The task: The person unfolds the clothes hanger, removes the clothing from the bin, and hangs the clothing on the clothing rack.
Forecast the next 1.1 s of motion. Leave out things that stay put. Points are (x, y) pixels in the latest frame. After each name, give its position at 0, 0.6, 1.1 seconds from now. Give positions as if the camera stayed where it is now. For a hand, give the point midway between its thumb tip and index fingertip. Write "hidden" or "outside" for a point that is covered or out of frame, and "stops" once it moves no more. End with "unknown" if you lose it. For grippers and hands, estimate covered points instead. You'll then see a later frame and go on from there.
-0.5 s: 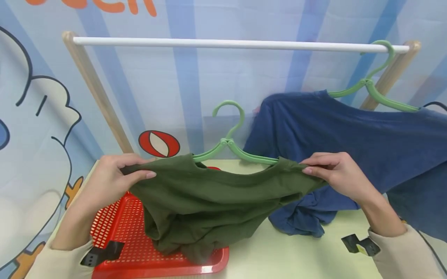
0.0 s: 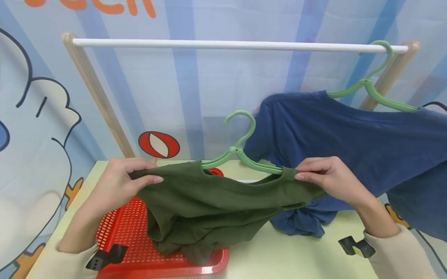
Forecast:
olive green shirt: (217, 208) (220, 211) (226, 197)
green plastic hanger: (236, 150) (241, 157) (252, 136)
left hand: (167, 174) (169, 175) (155, 166)
right hand: (288, 173) (280, 175) (294, 159)

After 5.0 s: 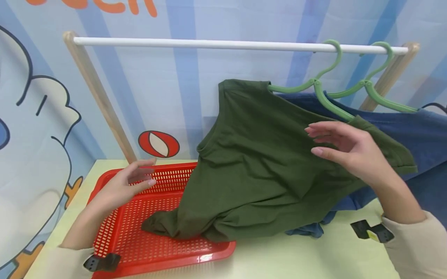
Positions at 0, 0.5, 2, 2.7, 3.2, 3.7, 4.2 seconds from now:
olive green shirt: (285, 163) (285, 163) (288, 161) (311, 157) (308, 161) stops
left hand: (161, 169) (129, 193) (97, 223) stops
right hand: (306, 141) (244, 190) (238, 196) (277, 176) (246, 191) (229, 198) (251, 185)

